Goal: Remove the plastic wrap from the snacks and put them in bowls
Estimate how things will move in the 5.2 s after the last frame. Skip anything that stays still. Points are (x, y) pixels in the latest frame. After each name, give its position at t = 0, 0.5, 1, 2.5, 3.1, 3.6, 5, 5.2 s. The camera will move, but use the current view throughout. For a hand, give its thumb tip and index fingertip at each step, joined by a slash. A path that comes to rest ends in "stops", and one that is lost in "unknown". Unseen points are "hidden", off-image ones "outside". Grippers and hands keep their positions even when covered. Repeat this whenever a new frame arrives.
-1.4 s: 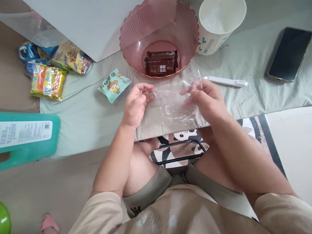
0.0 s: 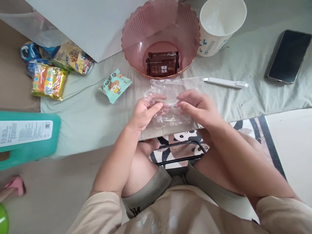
clear plastic wrap: (173, 103) (171, 114) (168, 107) (183, 102) outside (227, 21) hidden hidden
mint green and blue snack packets: (116, 86) (116, 86) (116, 86) (116, 86) hidden hidden (101, 83) (109, 87)
left hand: (167, 104)/(165, 100) (157, 107)/(156, 108) (155, 110)/(154, 103) (181, 108)/(175, 99) outside (201, 31)/(210, 30) (110, 90)/(99, 81) (101, 92)/(114, 93)
right hand: (175, 105)/(177, 102) (188, 97)/(187, 102) (178, 110)/(179, 88) (183, 108)/(188, 91) (266, 35)/(256, 41) (263, 36)/(259, 39) (168, 85)/(171, 85) (188, 88)/(189, 86)

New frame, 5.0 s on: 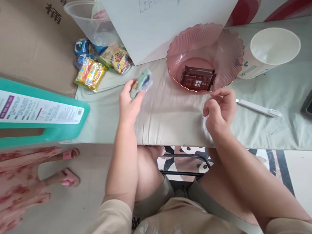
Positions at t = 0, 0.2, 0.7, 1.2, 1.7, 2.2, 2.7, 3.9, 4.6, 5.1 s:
mint green and blue snack packets: (142, 84) (152, 89) (188, 118) (186, 107) (182, 106) (178, 106) (181, 110) (192, 111) (191, 113) (195, 112)
clear plastic wrap: (146, 86) (152, 91) (186, 124) (189, 112) (185, 111) (178, 109) (181, 109) (190, 111) (188, 113) (192, 114)
white utility knife: (257, 108) (257, 108) (250, 106) (213, 112) (193, 114) (218, 118) (249, 111) stops
left hand: (146, 91)/(138, 82) (143, 92)/(150, 94) (181, 120)/(179, 103) (181, 115)/(185, 97) (181, 116)/(179, 96) (172, 112)/(163, 97) (174, 109)/(173, 104) (155, 97)/(153, 90) (170, 104)/(170, 105) (168, 112)/(171, 115)
right hand: (208, 99)/(211, 99) (226, 105)/(228, 103) (242, 110)/(243, 106) (208, 115)/(202, 120) (189, 120)/(188, 131) (216, 122)/(212, 122) (211, 113)/(210, 104) (239, 110)/(230, 108) (210, 115)/(207, 107) (221, 127)/(217, 129)

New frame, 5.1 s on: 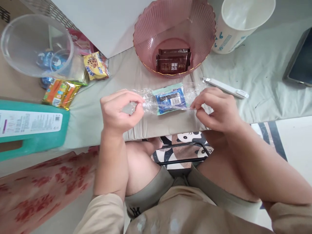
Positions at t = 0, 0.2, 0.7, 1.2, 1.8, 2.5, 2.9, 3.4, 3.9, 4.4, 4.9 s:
mint green and blue snack packets: (170, 99) (172, 102) (172, 102) (172, 102) (166, 102) (200, 30) (171, 39) stops
clear plastic wrap: (167, 101) (167, 108) (168, 109) (167, 110) (164, 112) (169, 104) (168, 105) (167, 108) (195, 114) (202, 116) (191, 111)
left hand: (140, 103)/(144, 106) (144, 120)/(148, 126) (146, 102)/(136, 95) (138, 89)/(140, 97) (154, 87)/(158, 89) (151, 83)/(159, 87) (150, 84)/(159, 88) (144, 86)/(152, 88) (146, 124)/(165, 113) (161, 120)/(166, 115) (159, 111)/(159, 115)
right hand: (200, 110)/(196, 112) (199, 118)/(188, 120) (198, 113)/(191, 108) (187, 105)/(182, 90) (169, 110)/(166, 89) (199, 49)/outside (190, 83)/(183, 72) (193, 133)/(192, 136) (254, 98)/(255, 100) (246, 104)/(254, 98) unknown

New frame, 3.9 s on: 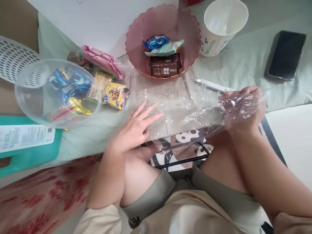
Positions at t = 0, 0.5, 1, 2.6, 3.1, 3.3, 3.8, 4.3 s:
clear plastic wrap: (190, 114) (197, 115) (186, 112) (180, 120) (190, 114) (192, 112) (192, 108) (192, 109)
clear plastic tub: (58, 93) (58, 93) (58, 93) (187, 63) outside outside outside outside
left hand: (144, 128)/(162, 115) (159, 122)/(163, 118) (156, 114)/(156, 118) (155, 111)/(159, 109) (159, 110)/(160, 104) (161, 109)/(161, 104) (158, 107)/(159, 96) (156, 115)/(154, 101)
right hand: (241, 94)/(243, 96) (235, 101)/(242, 95) unknown

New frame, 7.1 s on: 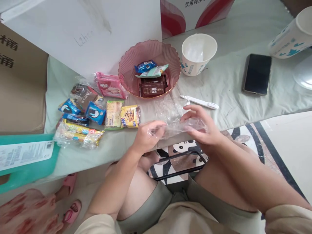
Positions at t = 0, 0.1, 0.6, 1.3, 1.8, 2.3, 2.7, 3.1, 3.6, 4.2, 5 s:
clear plastic wrap: (176, 121) (173, 116) (172, 117) (171, 119) (172, 118) (168, 114) (176, 120) (177, 114) (181, 125) (176, 113) (175, 112)
left hand: (165, 127)/(166, 128) (161, 120)/(162, 123) (159, 123)/(155, 108) (163, 129)/(165, 125) (155, 122)/(158, 109) (158, 122)/(162, 117) (170, 126)/(170, 114) (176, 113)/(173, 110) (176, 120)/(178, 109) (179, 123)/(180, 115) (179, 116)/(165, 100)
right hand: (183, 126)/(181, 110) (182, 116)/(183, 102) (188, 120)/(185, 105) (184, 125)/(180, 125) (183, 112)/(185, 99) (174, 120)/(169, 119) (180, 115)/(177, 115) (176, 116)/(178, 117) (187, 116)/(184, 115) (180, 122)/(181, 124) (179, 111)/(184, 99)

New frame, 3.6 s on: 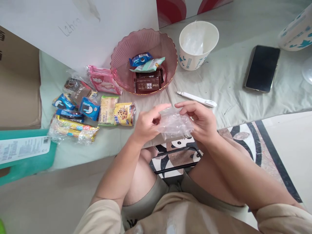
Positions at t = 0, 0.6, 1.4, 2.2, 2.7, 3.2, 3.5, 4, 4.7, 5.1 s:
clear plastic wrap: (175, 124) (170, 112) (169, 111) (201, 41) (197, 51) (201, 46) (200, 43) stops
wrapped yellow cookie packet: (124, 114) (124, 114) (124, 114) (124, 114) (124, 114) (124, 114) (124, 114) (128, 112) (161, 117) (159, 114)
left hand: (170, 119)/(172, 108) (172, 122)/(174, 114) (172, 115)/(159, 98) (188, 36)/(195, 34) (192, 49)/(194, 54) (204, 43)/(209, 36) (159, 27)/(165, 39) (130, 123)/(135, 107) (157, 123)/(153, 105) (161, 121)/(153, 102)
right hand: (181, 115)/(177, 115) (172, 122)/(174, 123) (173, 110)/(179, 97) (215, 83)/(211, 86) (214, 85)/(214, 83) (208, 86)/(209, 83) (191, 93)/(195, 90) (166, 112)/(168, 108) (174, 110)/(177, 101) (192, 99)/(191, 98)

